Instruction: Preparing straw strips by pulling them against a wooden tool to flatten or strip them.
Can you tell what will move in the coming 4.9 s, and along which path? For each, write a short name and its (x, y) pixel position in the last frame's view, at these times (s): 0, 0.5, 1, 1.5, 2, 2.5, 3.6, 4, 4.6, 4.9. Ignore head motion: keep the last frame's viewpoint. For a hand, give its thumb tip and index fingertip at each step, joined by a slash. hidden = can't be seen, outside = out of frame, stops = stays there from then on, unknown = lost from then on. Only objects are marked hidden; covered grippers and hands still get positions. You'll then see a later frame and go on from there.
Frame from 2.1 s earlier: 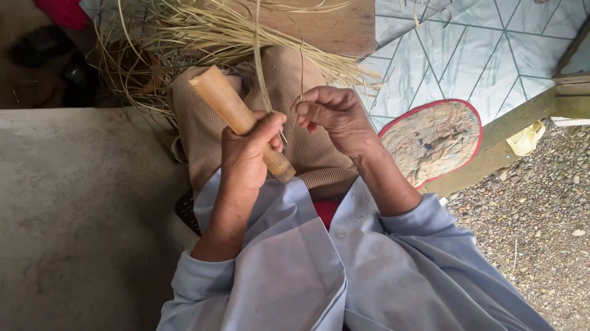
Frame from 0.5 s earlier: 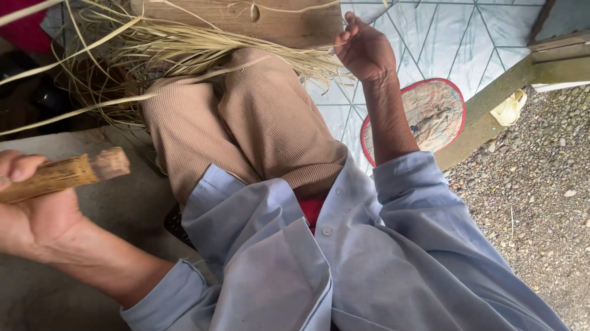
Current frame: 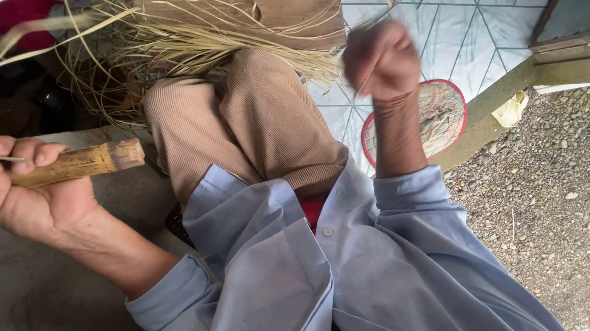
flat wooden tool: (60, 166) (78, 162) (168, 109) (221, 114) (216, 127) (247, 139) hidden hidden (257, 127) (236, 108)
small bunch of straw strips: (83, 33) (88, 27) (196, 68) (250, 94) (240, 92) (257, 86) (323, 71) (310, 84) (281, 116) (273, 99)
left hand: outside (12, 146)/(10, 142) (223, 109)/(214, 116) (260, 127)/(251, 139) (256, 132)/(250, 145) (280, 135)/(272, 138) unknown
right hand: (375, 46)/(362, 56) outside (301, 106)/(291, 111) (269, 63)/(271, 71) unknown

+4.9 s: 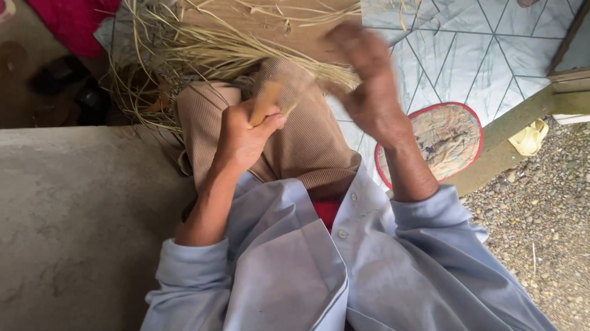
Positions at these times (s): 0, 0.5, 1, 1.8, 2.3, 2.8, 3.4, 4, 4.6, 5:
flat wooden tool: (262, 107) (258, 126) (234, 126) (299, 105) (285, 46) (296, 80) (312, 130) (143, 22) (329, 83) (227, 16)
small bunch of straw strips: (295, 101) (295, 95) (253, 121) (235, 105) (301, 106) (300, 115) (333, 117) (296, 130) (292, 175) (296, 107)
left hand: (284, 119)/(280, 123) (292, 129)/(285, 125) (272, 127)/(265, 126) (308, 98)/(294, 117) (292, 36)/(282, 56) unknown
right hand: (317, 87)/(323, 52) (288, 119)/(291, 124) (274, 146)/(268, 144) (301, 125)/(308, 136) (315, 126)/(317, 141) (349, 151)/(346, 165) (343, 123)/(337, 129) (328, 160)/(323, 170) (321, 124)/(331, 141) (340, 143)/(335, 153)

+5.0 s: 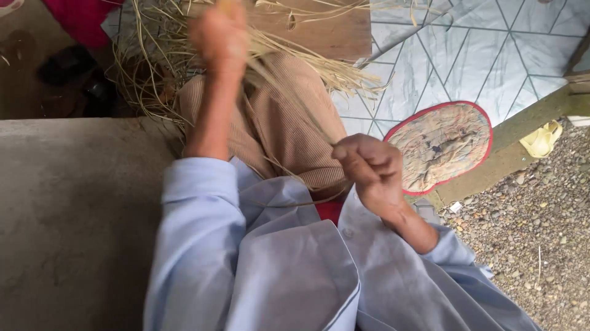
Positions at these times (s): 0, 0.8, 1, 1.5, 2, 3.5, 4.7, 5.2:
flat wooden tool: (226, 11) (293, 95) (308, 118) (184, 108) (231, 78) (195, 63) (170, 55) (205, 56)
small bunch of straw strips: (295, 106) (318, 94) (323, 125) (277, 108) (275, 115) (270, 130) (263, 120) (281, 127)
left hand: outside/(223, 24) (311, 114)/(299, 121) (308, 136)/(297, 140) (193, 123)/(188, 114) (247, 94)/(247, 92) (206, 64)/(197, 85) (185, 39)/(194, 56) (229, 52)/(223, 79)
right hand: (338, 145)/(333, 155) (342, 115)/(336, 113) (332, 119)/(329, 106) (371, 96)/(373, 104) (307, 122)/(310, 132) (351, 168)/(350, 179) (327, 171)/(329, 183) (335, 160)/(336, 165)

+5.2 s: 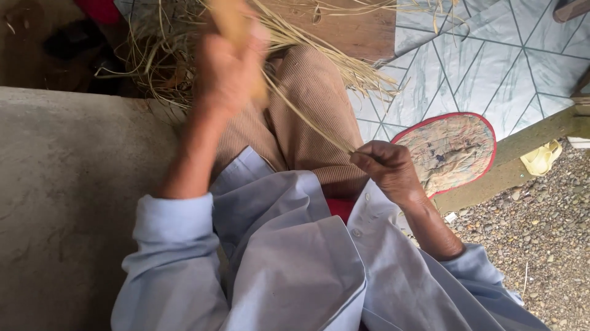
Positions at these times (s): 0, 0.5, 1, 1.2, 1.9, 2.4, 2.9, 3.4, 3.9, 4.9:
flat wooden tool: (238, 37) (361, 108) (271, 65) (216, 49) (349, 171) (197, 55) (341, 111) (347, 96) (254, 52) (346, 105)
small bunch of straw strips: (304, 118) (272, 102) (321, 130) (303, 126) (261, 105) (299, 118) (341, 152) (351, 146) (332, 131) (267, 105)
left hand: (263, 36)/(252, 63) (359, 125)/(344, 135) (277, 87)/(267, 98) (228, 60)/(219, 78) (362, 141)/(357, 139) (216, 43)/(206, 47) (341, 123)/(325, 133) (349, 114)/(335, 119) (260, 65)/(253, 81) (347, 124)/(330, 129)
right hand: (352, 157)/(353, 162) (355, 158)/(355, 166) (399, 172)/(396, 176) (406, 174)/(399, 177) (360, 151)/(369, 149) (373, 167)/(372, 173) (349, 159)/(350, 166) (370, 165)/(369, 172) (434, 182)/(428, 179) (329, 142)/(334, 154)

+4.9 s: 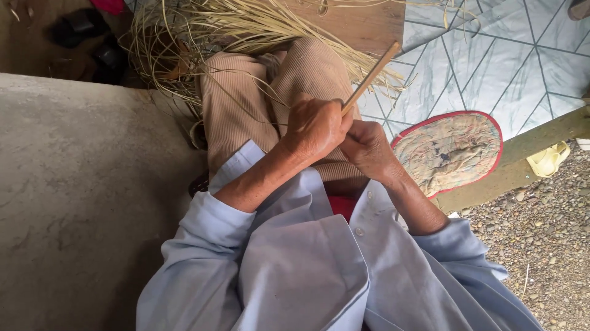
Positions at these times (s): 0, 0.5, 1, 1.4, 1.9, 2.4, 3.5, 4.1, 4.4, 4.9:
flat wooden tool: (353, 99) (298, 60) (209, 34) (338, 167) (251, 59) (207, 23) (241, 20) (368, 164) (264, 40) (355, 95)
small bunch of straw strips: (272, 97) (324, 128) (290, 111) (288, 104) (314, 116) (300, 119) (306, 111) (297, 102) (322, 112) (353, 146)
left hand: (353, 118)/(336, 123) (304, 79)/(290, 91) (225, 32)/(212, 51) (356, 151)/(352, 149) (278, 51)/(271, 64) (230, 20)/(216, 37) (251, 31)/(237, 42) (384, 150)/(379, 132) (280, 34)/(270, 48) (360, 96)/(341, 106)
right hand: (335, 136)/(339, 149) (364, 159)/(365, 173) (367, 162)/(368, 173) (358, 146)/(358, 157) (351, 160)/(356, 177) (358, 168)/(364, 182) (395, 176)/(393, 185) (375, 142)/(363, 142) (368, 161)/(366, 173) (366, 163)/(370, 172)

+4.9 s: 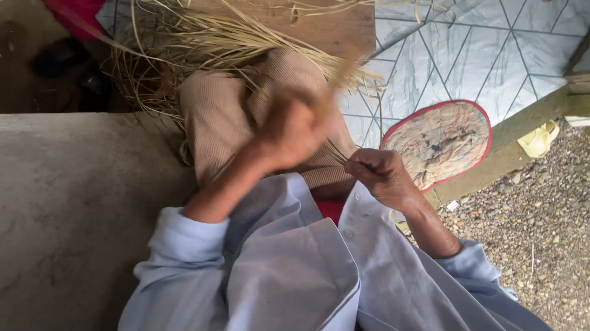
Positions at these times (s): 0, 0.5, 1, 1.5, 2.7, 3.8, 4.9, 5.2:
flat wooden tool: (327, 101) (333, 81) (273, 53) (341, 104) (323, 174) (361, 135) (370, 133) (298, 57)
small bunch of straw strips: (334, 151) (339, 144) (310, 115) (260, 106) (270, 108) (280, 115) (285, 110) (326, 135)
left hand: (331, 102)/(316, 113) (333, 97)/(321, 104) (285, 76)/(273, 93) (340, 119)/(324, 128) (337, 146)/(334, 159) (366, 149)/(344, 157) (361, 149)/(370, 147) (301, 81)/(293, 92)
right hand: (349, 165)/(354, 174) (362, 172)/(364, 186) (411, 140)/(418, 125) (321, 143)/(325, 151) (343, 154)/(350, 158) (346, 166)/(349, 178) (354, 160)/(378, 175) (369, 178)/(366, 194)

